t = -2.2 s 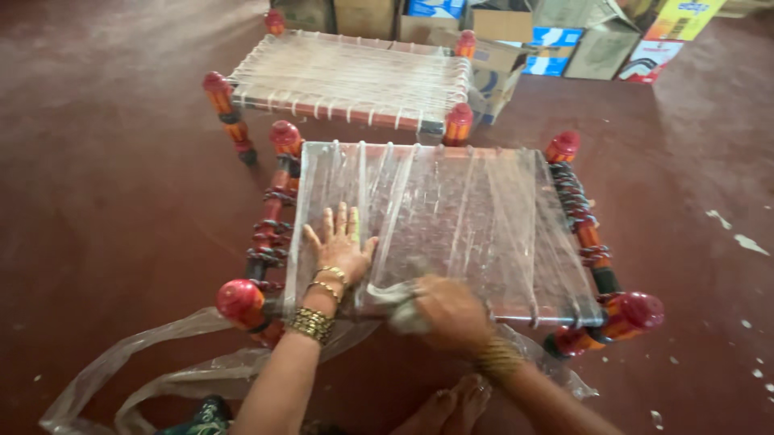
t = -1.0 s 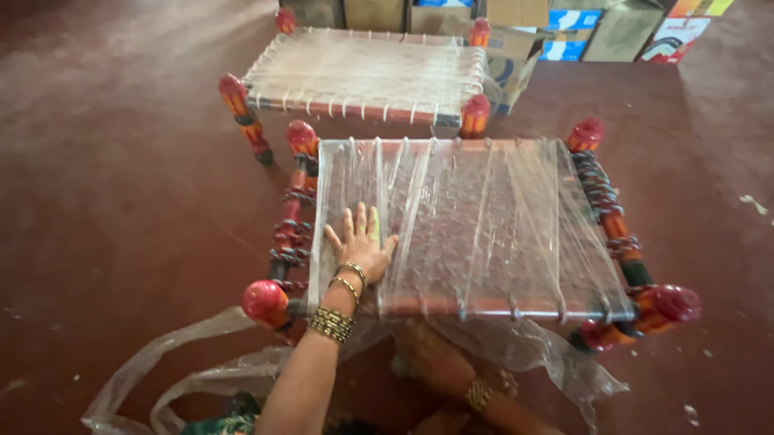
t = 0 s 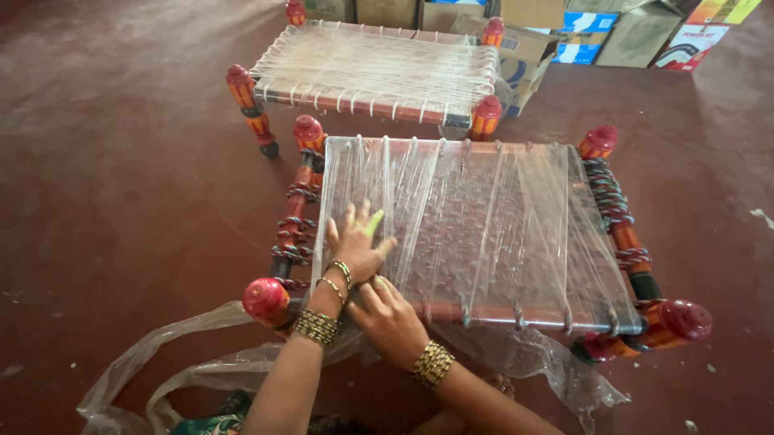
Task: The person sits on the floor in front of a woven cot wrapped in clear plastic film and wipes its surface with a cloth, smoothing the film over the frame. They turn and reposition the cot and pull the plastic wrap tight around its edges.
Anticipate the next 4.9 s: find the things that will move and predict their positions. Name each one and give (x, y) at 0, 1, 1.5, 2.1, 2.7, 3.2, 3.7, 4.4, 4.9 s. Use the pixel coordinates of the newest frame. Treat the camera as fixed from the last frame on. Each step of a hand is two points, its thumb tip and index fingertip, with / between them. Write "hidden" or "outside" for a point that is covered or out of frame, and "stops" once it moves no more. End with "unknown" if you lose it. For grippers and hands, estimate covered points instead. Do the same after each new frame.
grey-white wiping cloth: (352, 291) (355, 250) (327, 191) (316, 220) (327, 124) (317, 122) (315, 133) (294, 165) (287, 192)
left hand: (394, 243)/(380, 211) (363, 247)/(353, 200) (322, 198)/(324, 169) (309, 237)/(308, 194) (327, 139)/(320, 102) (318, 123)/(306, 118) (308, 141)/(302, 124) (294, 158)/(294, 167) (299, 209)/(296, 212)
right hand: (360, 318)/(352, 301) (377, 237)/(394, 199) (380, 260)/(386, 222) (381, 264)/(385, 227) (381, 281)/(384, 241) (376, 290)/(381, 249) (373, 286)/(375, 244) (370, 276)/(371, 236) (374, 268)/(374, 232)

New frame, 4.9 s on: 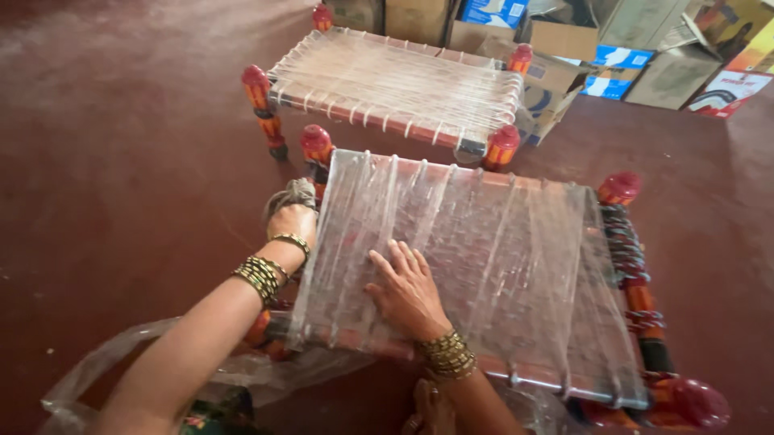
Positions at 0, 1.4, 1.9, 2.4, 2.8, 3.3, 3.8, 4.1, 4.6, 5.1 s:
grey-white wiping cloth: (294, 197) (269, 270) (275, 284) (276, 293) (210, 291) (248, 277) (248, 324) (261, 347) (276, 341) (235, 294)
left hand: (304, 216)/(300, 218) (267, 276)/(252, 281) (267, 305)/(253, 273) (277, 333)/(284, 298) (223, 323)/(211, 276) (223, 282)/(244, 285) (291, 331)/(277, 319) (285, 333)/(268, 302) (288, 325)/(284, 299) (279, 321)/(235, 279)
right hand: (370, 289)/(375, 251) (390, 273)/(404, 241) (391, 271)/(403, 240) (386, 270)/(399, 240) (387, 271)/(400, 239) (388, 270)/(401, 239) (388, 268)/(400, 237) (390, 269)/(401, 238) (394, 268)/(406, 238) (396, 266)/(407, 238)

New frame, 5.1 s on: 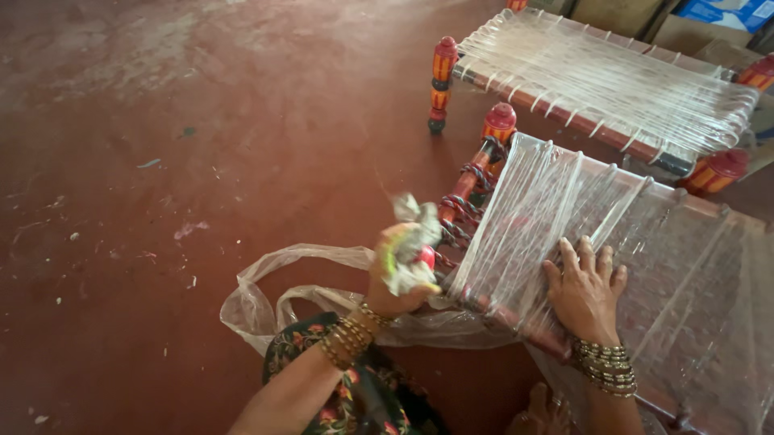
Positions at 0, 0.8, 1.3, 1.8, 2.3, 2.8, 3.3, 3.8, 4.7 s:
grey-white wiping cloth: (411, 244) (396, 264) (411, 245) (418, 239) (439, 236) (462, 226) (475, 243) (652, 312) (641, 302)
left hand: (441, 280)/(415, 232) (425, 280)/(419, 264) (415, 258)/(412, 234) (425, 252)/(422, 245) (460, 247)/(444, 248) (480, 226)/(465, 230) (487, 225)/(490, 220) (529, 292)/(527, 244) (519, 278)/(518, 232)
right hand: (547, 265)/(565, 240) (549, 269)/(567, 244) (549, 273)/(568, 246) (546, 270)/(566, 244) (526, 276)/(547, 246) (512, 295)/(531, 264) (542, 296)/(544, 291) (709, 345)/(734, 321) (622, 324)/(653, 296)

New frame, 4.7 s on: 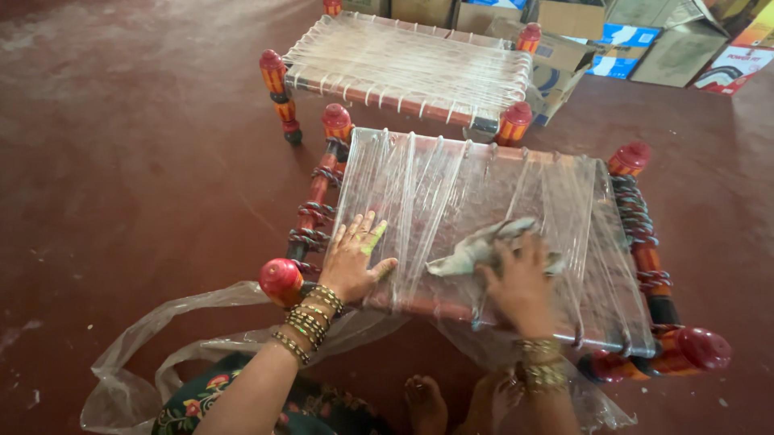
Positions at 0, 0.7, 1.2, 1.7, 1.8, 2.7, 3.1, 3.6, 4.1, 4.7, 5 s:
grey-white wiping cloth: (490, 248) (399, 276) (423, 266) (413, 274) (407, 264) (397, 171) (365, 221) (374, 164) (370, 216) (483, 151) (488, 161)
left hand: (393, 261)/(382, 220) (386, 255)/(382, 223) (386, 252)/(383, 225) (386, 253)/(382, 225) (384, 247)/(382, 223) (372, 251)/(347, 219) (370, 260)/(339, 229) (352, 250)/(327, 224) (404, 279)/(365, 223) (408, 298)/(385, 237) (405, 291)/(387, 237)
right hand: (482, 271)/(497, 239) (406, 284)/(417, 284) (413, 278)/(423, 283) (425, 262)/(430, 277) (418, 267)/(421, 269) (377, 215)/(381, 185) (367, 259)/(346, 220) (349, 195)/(353, 163) (361, 262)/(359, 218) (456, 184)/(471, 154) (471, 193)/(485, 176)

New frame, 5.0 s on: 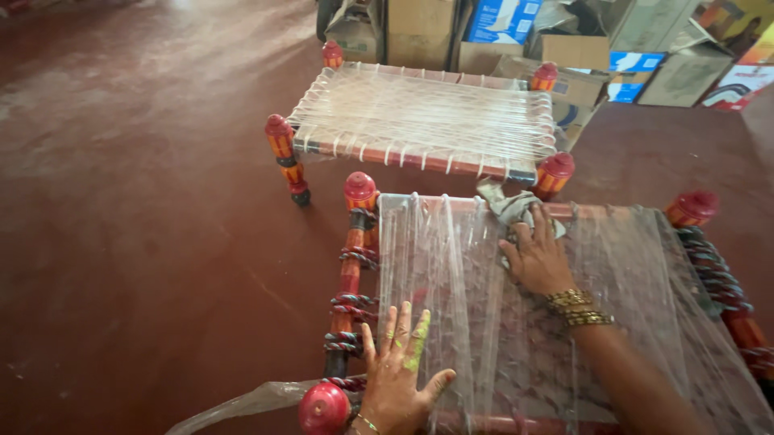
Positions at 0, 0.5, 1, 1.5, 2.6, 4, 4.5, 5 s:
grey-white wiping cloth: (516, 209) (509, 223) (501, 280) (502, 308) (515, 271) (597, 325) (605, 233) (681, 338)
left hand: (452, 376)/(422, 311) (461, 376)/(430, 311) (478, 391)/(486, 358) outside/(489, 379) (478, 276)/(457, 237) (551, 320)/(527, 260) (575, 369)/(576, 312) (573, 357)/(574, 299)
right hand: (502, 245)/(514, 225) (492, 272)/(497, 238) (497, 357)/(495, 304) (506, 384)/(517, 327) (517, 338)/(515, 304) (599, 415)/(598, 358) (584, 249)/(603, 217) (644, 392)/(663, 357)

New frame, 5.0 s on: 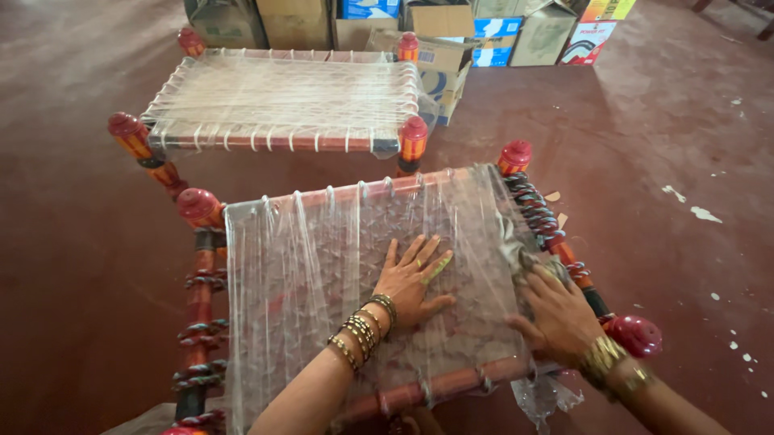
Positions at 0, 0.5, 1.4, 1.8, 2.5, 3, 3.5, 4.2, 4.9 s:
grey-white wiping cloth: (532, 266) (535, 276) (540, 220) (505, 153) (566, 249) (576, 297) (449, 320) (400, 207) (404, 276)
left hand: (451, 302)/(449, 250) (452, 303)/(446, 251) (451, 302)/(445, 254) (446, 307)/(442, 257) (440, 287)/(438, 248) (442, 289)/(439, 250) (440, 279)/(434, 237) (381, 241)/(371, 213) (416, 312)/(413, 288)
right hand: (507, 317)/(523, 285) (540, 270)/(542, 263) (534, 191)/(552, 203) (500, 170)/(497, 142) (599, 240)/(568, 216) (575, 312)/(594, 310) (498, 356)/(482, 325) (396, 239)/(405, 209) (445, 227)/(433, 218)

